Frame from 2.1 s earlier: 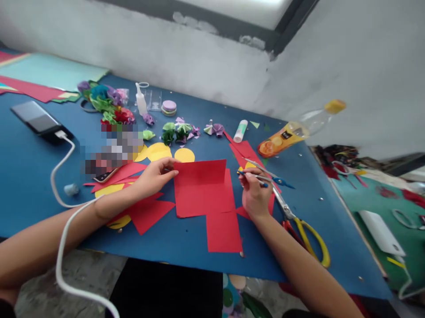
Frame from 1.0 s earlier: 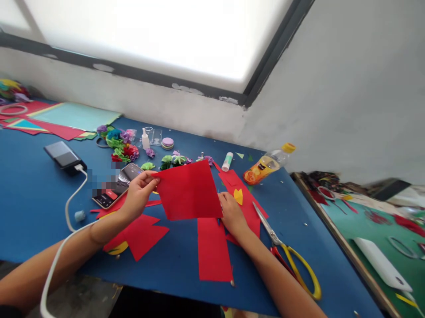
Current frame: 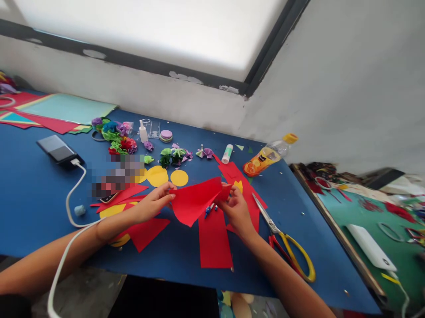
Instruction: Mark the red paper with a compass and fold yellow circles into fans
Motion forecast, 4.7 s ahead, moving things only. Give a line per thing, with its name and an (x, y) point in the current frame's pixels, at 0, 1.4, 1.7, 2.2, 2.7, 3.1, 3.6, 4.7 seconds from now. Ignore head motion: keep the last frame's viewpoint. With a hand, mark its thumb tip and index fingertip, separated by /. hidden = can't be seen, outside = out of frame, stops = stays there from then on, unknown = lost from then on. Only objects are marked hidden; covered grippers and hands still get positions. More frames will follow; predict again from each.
creased red paper sheet: (196, 200) (185, 207) (186, 206) (185, 204) (187, 204) (187, 207) (189, 214) (186, 222)
blue and silver drawing compass: (211, 208) (211, 208) (211, 208) (211, 208) (211, 210) (212, 214) (218, 204) (200, 213)
left hand: (177, 193)/(176, 192) (177, 216)/(181, 214) (170, 221)/(180, 202) (171, 223)/(174, 192) (169, 221)/(177, 196) (168, 216)/(183, 193) (174, 238)/(185, 233) (184, 234)/(190, 208)
right hand: (215, 197)/(221, 187) (195, 217)/(186, 213) (202, 219)/(199, 216) (223, 199)/(216, 197) (223, 201)/(218, 197) (225, 201)/(219, 195) (225, 195)/(226, 191) (197, 223)/(196, 223)

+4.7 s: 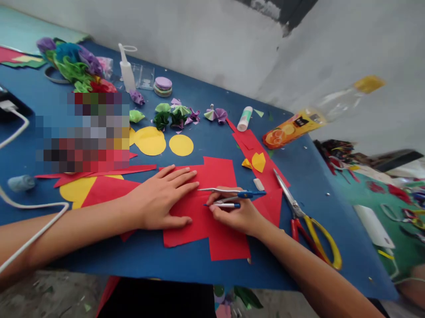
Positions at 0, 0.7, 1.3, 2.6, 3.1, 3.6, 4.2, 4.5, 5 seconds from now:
blue and silver drawing compass: (232, 196) (236, 209) (238, 208) (237, 214) (238, 215) stops
left hand: (191, 219)/(198, 184) (185, 209)/(195, 188) stops
right hand: (210, 205)/(209, 206) (210, 204)/(209, 209) (212, 203)/(209, 207) (211, 205)/(208, 212) (211, 205)/(208, 212) (212, 206)/(209, 213) stops

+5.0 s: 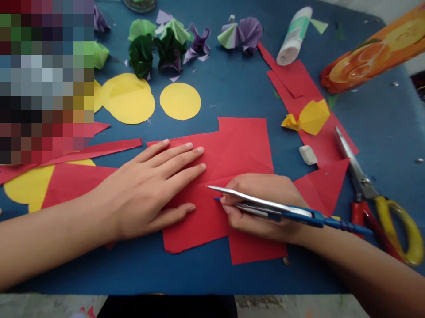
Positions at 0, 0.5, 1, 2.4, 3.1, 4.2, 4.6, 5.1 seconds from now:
creased red paper sheet: (201, 186) (201, 186) (201, 186) (201, 186) (201, 186) (201, 186) (201, 186) (207, 198)
blue and silver drawing compass: (279, 210) (279, 211) (277, 212) (238, 189) (187, 205) (180, 163) (180, 163) (185, 172)
small white eraser: (307, 155) (307, 155) (307, 155) (307, 155) (329, 162) (210, 202) (262, 153) hidden
right hand: (231, 193)/(231, 208) (232, 195)/(230, 208) (231, 197)/(230, 210) (248, 166)/(235, 152) (299, 163)/(289, 152) (217, 209)/(209, 204) (260, 165)/(250, 159) (215, 169)/(211, 171)

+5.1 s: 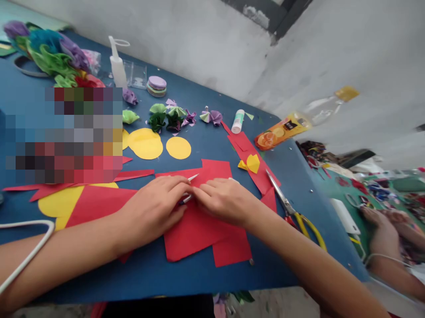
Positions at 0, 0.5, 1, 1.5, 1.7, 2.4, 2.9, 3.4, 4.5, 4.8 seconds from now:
creased red paper sheet: (198, 210) (198, 213) (205, 219) (202, 215) (202, 224) stops
blue and silver drawing compass: (187, 191) (228, 166) (238, 161) (254, 178) (229, 193) (233, 200) (232, 200) (235, 197) (235, 185) (235, 185)
left hand: (183, 202)/(193, 192) (196, 223)/(197, 188) outside/(249, 263) (183, 208)/(189, 187) (180, 213)/(186, 182) (175, 222)/(184, 180) (174, 222)/(184, 180) (174, 223)/(183, 180) (174, 232)/(188, 202) (173, 232)/(188, 202)
right hand: (202, 191)/(199, 193) (208, 170)/(207, 169) (219, 165)/(216, 165) (227, 181)/(224, 177) (212, 205)/(211, 204) (211, 208)/(209, 209) (213, 208)/(211, 210) (215, 205)/(214, 208) (216, 192)/(214, 194) (216, 193)/(214, 195)

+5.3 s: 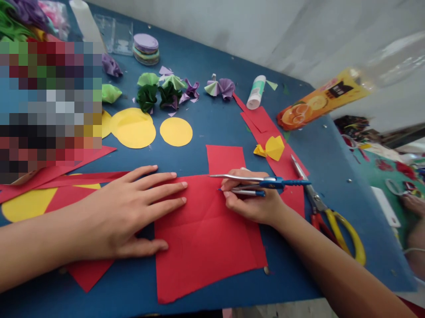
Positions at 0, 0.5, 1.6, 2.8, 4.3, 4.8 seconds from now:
blue and silver drawing compass: (258, 185) (255, 185) (253, 187) (251, 178) stops
right hand: (226, 189)/(224, 192) (225, 189)/(222, 192) (222, 191)/(220, 195) (222, 186)/(221, 188) (224, 184)/(223, 186) (219, 186)/(218, 186)

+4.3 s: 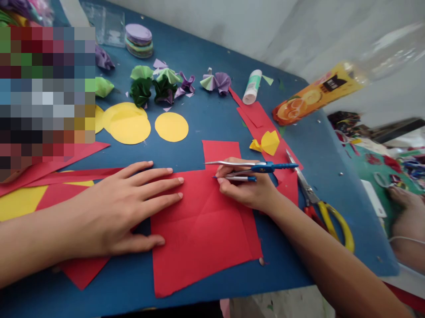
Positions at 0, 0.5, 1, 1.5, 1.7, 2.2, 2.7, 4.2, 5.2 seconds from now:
right hand: (220, 178)/(219, 180) (215, 180)/(214, 180) (214, 186)/(212, 186) (223, 188)/(221, 191) (223, 182)/(222, 184) (218, 178)/(218, 177) (223, 180)/(223, 182) (214, 177)/(214, 176) (221, 175)/(222, 178)

